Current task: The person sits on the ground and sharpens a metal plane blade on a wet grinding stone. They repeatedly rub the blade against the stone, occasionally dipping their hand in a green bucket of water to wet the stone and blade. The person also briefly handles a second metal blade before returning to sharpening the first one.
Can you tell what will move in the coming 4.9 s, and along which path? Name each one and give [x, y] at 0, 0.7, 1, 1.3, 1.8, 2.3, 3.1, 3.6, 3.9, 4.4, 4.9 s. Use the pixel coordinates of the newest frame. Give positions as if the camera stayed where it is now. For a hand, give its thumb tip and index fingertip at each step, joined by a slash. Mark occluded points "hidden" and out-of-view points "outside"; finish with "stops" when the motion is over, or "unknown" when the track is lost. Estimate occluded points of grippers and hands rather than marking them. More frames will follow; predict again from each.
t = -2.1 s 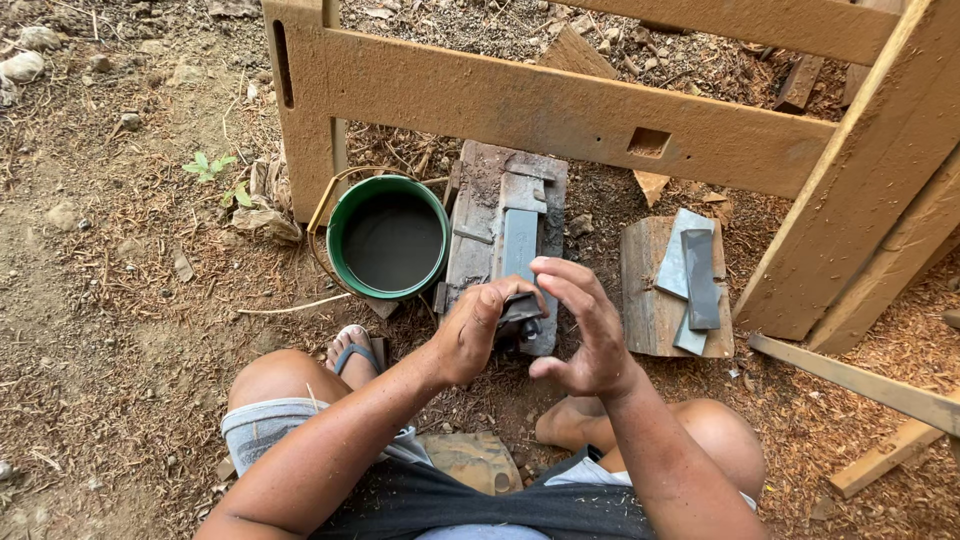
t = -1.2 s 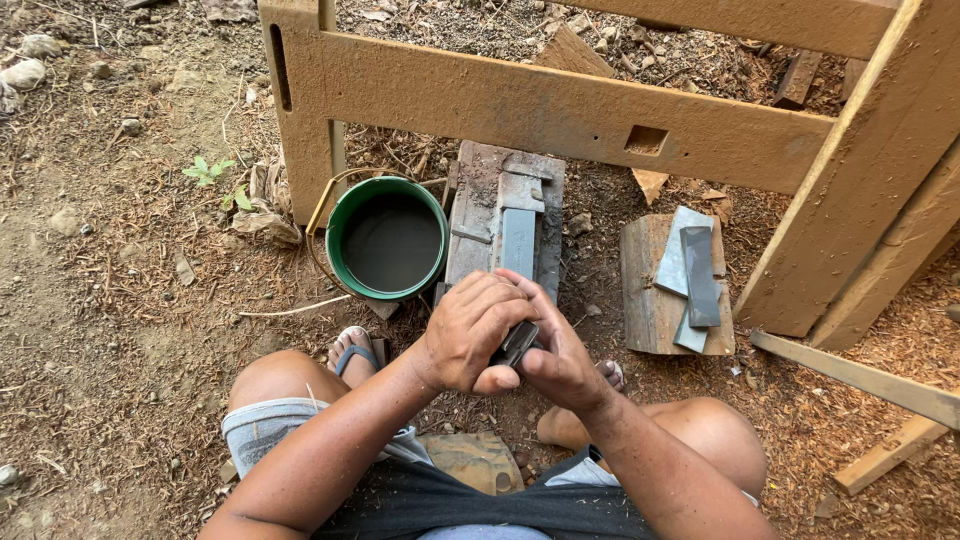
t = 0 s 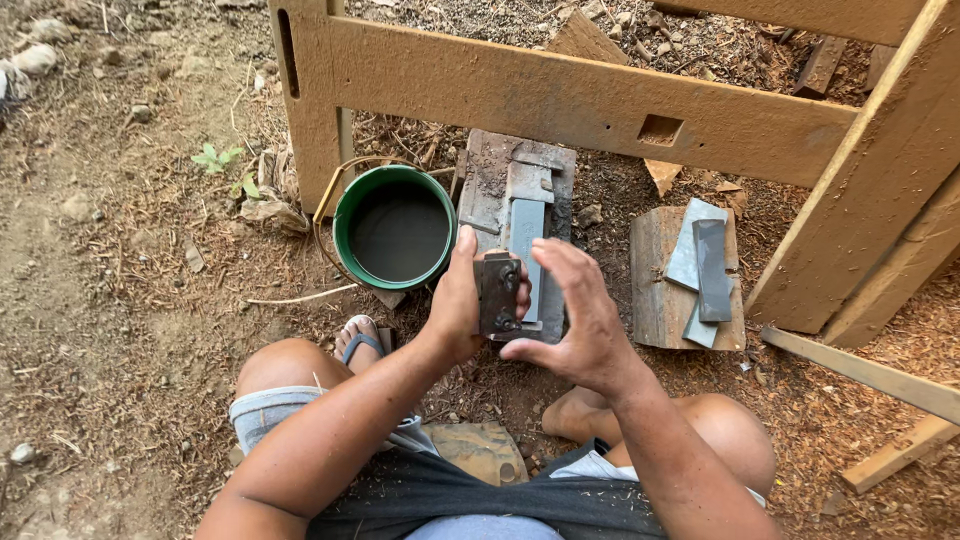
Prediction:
metal plane blade in bolted holder: [498, 294] [507, 305] [507, 303] [508, 304] [508, 305] [511, 307] [511, 302] [476, 269] [484, 272] [503, 255] [481, 274]
left hand: [455, 234]/[508, 270] [485, 238]/[534, 271] [483, 238]/[533, 276] [483, 239]/[534, 276] [483, 240]/[528, 281] [484, 247]/[519, 280] [490, 249]/[516, 279] [459, 229]/[492, 248] [459, 228]/[485, 236] [491, 240]/[496, 239] [461, 222]/[489, 239]
right hand: [500, 365]/[535, 255] [500, 353]/[511, 262] [499, 350]/[512, 262] [501, 351]/[515, 263] [508, 368]/[527, 253] [510, 307]/[531, 279] [501, 280]/[527, 289] [489, 285]/[513, 288] [486, 294]/[506, 303] [504, 268]/[497, 301] [471, 298]/[503, 295]

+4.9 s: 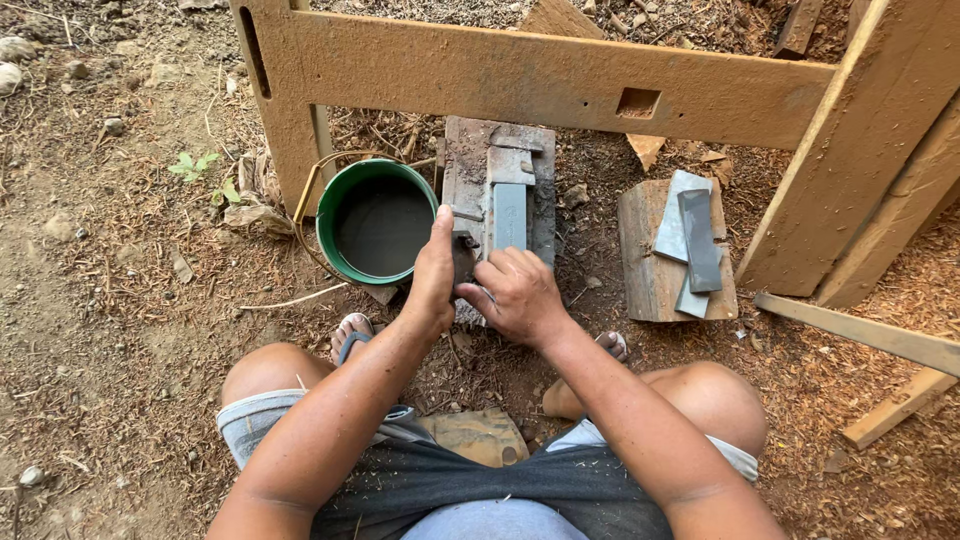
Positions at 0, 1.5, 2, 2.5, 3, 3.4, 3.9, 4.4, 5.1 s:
metal plane blade in bolted holder: [465, 266] [520, 231] [524, 232] [529, 235] [527, 232] [512, 231] stops
left hand: [440, 214]/[472, 229] [460, 226]/[479, 214] [467, 229]/[484, 217] [474, 238]/[481, 222] [475, 236]/[482, 224] stops
right hand: [455, 291]/[489, 285] [543, 228]/[503, 249] [550, 224]/[505, 239] [555, 219]/[512, 231] [557, 217]/[512, 227] [551, 214]/[514, 226] [547, 210]/[512, 244] [541, 222]/[510, 247] [543, 218]/[514, 252]

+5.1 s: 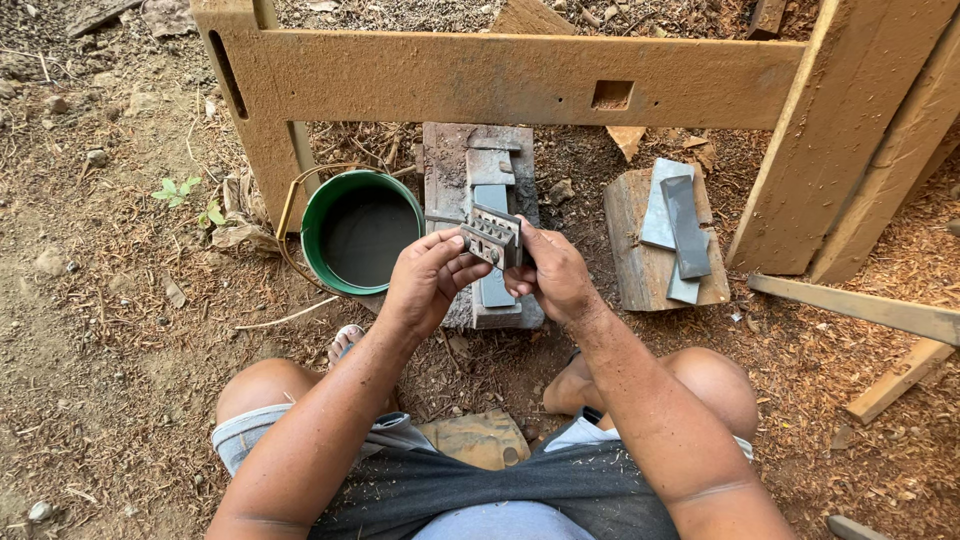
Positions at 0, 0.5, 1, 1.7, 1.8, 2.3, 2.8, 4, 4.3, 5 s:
metal plane blade in bolted holder: [492, 237] [494, 237] [471, 259] [451, 274] [450, 273] [442, 275] [441, 270] [475, 260] [534, 237] [633, 191]
blue-gray rectangular whetstone: [490, 199] [490, 199] [490, 199] [490, 199] [490, 199] [490, 199] [490, 199] [490, 199] [490, 199] [537, 239]
left hand: [456, 238]/[473, 232] [459, 238]/[476, 234] [430, 218]/[472, 216] [423, 220]/[456, 232] [424, 221]/[452, 236] [420, 225]/[441, 241] [430, 234]/[444, 243] [451, 198]/[482, 215] [469, 179]/[494, 185] [487, 248]/[456, 215]
right hand: [527, 219]/[501, 255] [529, 217]/[500, 252] [470, 274]/[501, 282] [454, 295]/[482, 289] [454, 294]/[480, 291] [449, 294]/[472, 292] [445, 290]/[468, 290] [470, 315]/[478, 210] [511, 282]/[535, 185] [591, 220]/[667, 140]

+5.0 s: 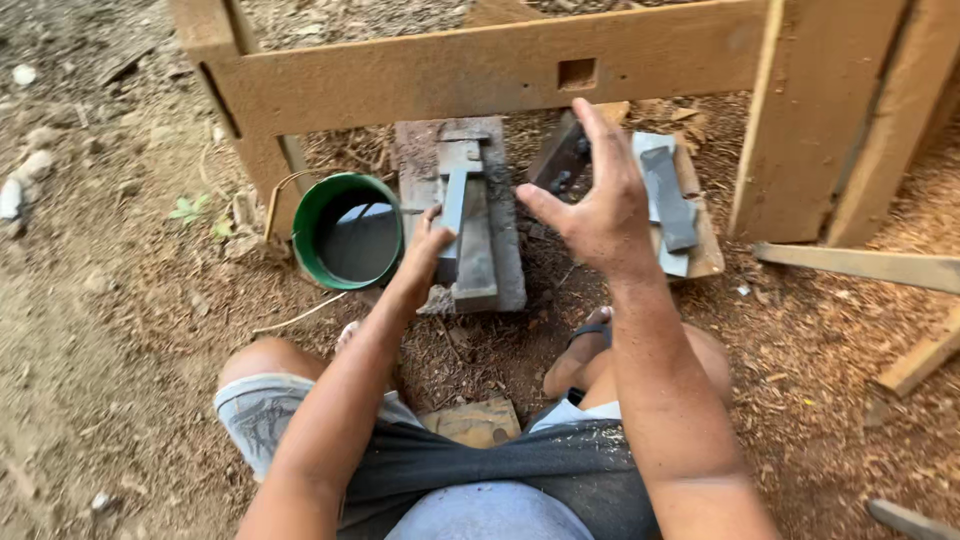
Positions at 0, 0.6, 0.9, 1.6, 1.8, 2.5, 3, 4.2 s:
metal plane blade in bolted holder: [559, 158] [518, 162] [517, 157] [505, 165] [499, 168] [496, 179] [498, 165] [522, 159]
blue-gray rectangular whetstone: [453, 214] [353, 237] hidden hidden hidden hidden hidden hidden
left hand: [457, 235]/[429, 207] [369, 260]/[330, 242] [378, 258]/[345, 243] [374, 258]/[362, 262] [366, 253]/[363, 257] [362, 254]/[351, 251] [368, 244]/[358, 236] [469, 248]/[468, 222]
right hand: [520, 191]/[587, 101] [487, 201]/[539, 106] [487, 201]/[528, 106] [483, 205]/[512, 119] [480, 212]/[506, 121] [477, 214]/[505, 126] [473, 206]/[506, 116] [491, 196]/[535, 108]

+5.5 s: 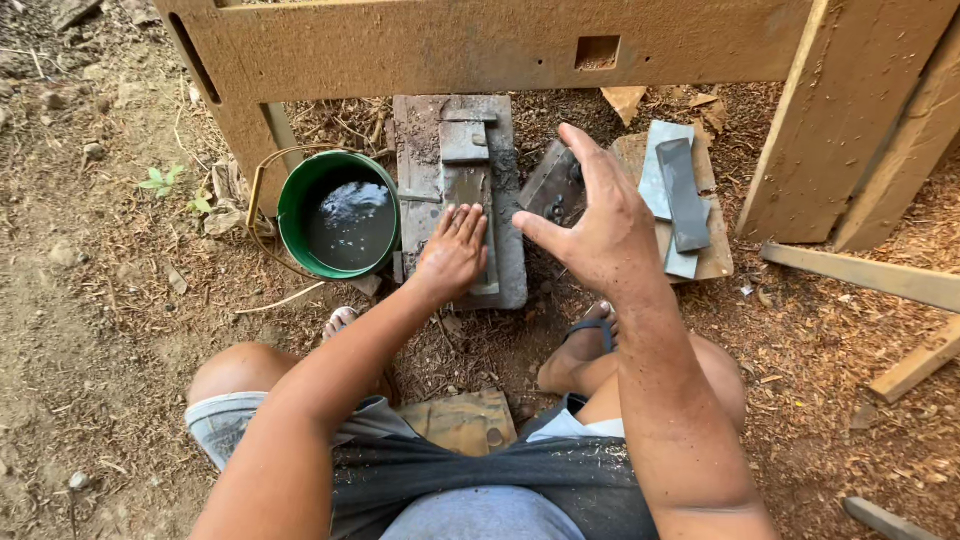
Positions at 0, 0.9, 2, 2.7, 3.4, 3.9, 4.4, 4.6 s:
metal plane blade in bolted holder: [552, 183] [553, 185] [561, 172] [617, 156] [610, 163] [583, 167] stops
left hand: [494, 232]/[488, 197] [475, 274]/[491, 243] [476, 275]/[483, 255] [420, 206]/[419, 192] [466, 236]/[462, 229] [457, 257]/[468, 251] [452, 248]/[458, 243] [444, 259]/[456, 251]
right hand: [518, 220]/[573, 123] [518, 219]/[569, 121] [521, 213]/[580, 117] [575, 187]/[649, 102] [562, 197]/[637, 107] [542, 200]/[606, 111] stops

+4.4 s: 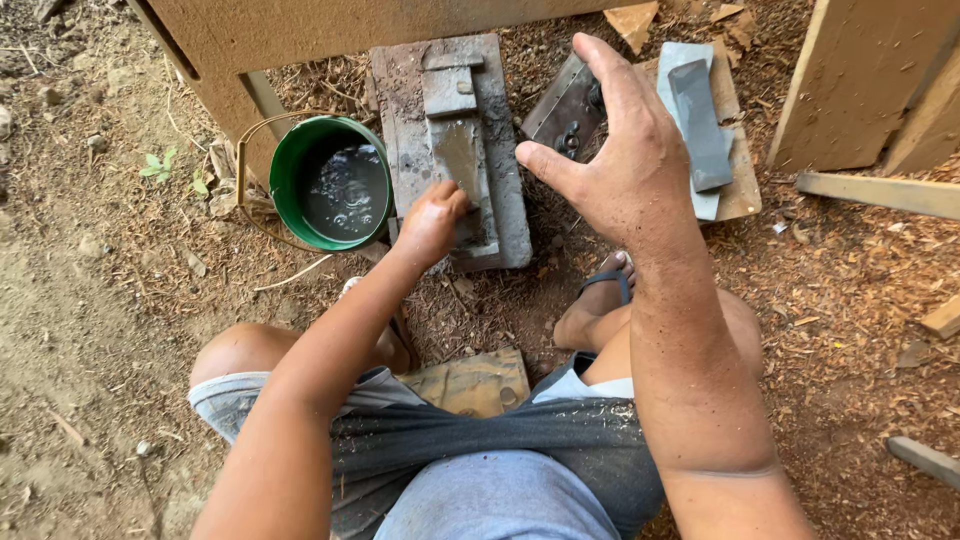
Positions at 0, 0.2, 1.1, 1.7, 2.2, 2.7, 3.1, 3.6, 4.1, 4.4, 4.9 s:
metal plane blade in bolted holder: [564, 108] [564, 108] [554, 117] [555, 115] [554, 118] [552, 123] [553, 129] [550, 133] [540, 131] [533, 132] [543, 130]
small dark rubbing stone: [462, 208] [463, 220] hidden hidden [449, 117] [467, 133] [480, 145] [438, 135] [438, 135] [442, 130] hidden
left hand: [452, 215]/[459, 209] [446, 227]/[458, 218] [482, 194]/[488, 186] [466, 177]/[476, 157] [445, 138]/[437, 129] [495, 169]/[497, 162] [488, 169]/[481, 154] [369, 152]/[366, 146] [395, 158]/[390, 182] [462, 148]/[460, 131] [465, 246]/[480, 235]
right hand: [524, 154]/[584, 34] [524, 155]/[586, 38] [513, 160]/[567, 40] [517, 166]/[567, 50] [513, 167]/[565, 44] [515, 169]/[562, 52] [518, 174]/[562, 63] [523, 178]/[562, 72] [503, 177]/[542, 68] [502, 174]/[538, 65] [510, 177]/[548, 73]

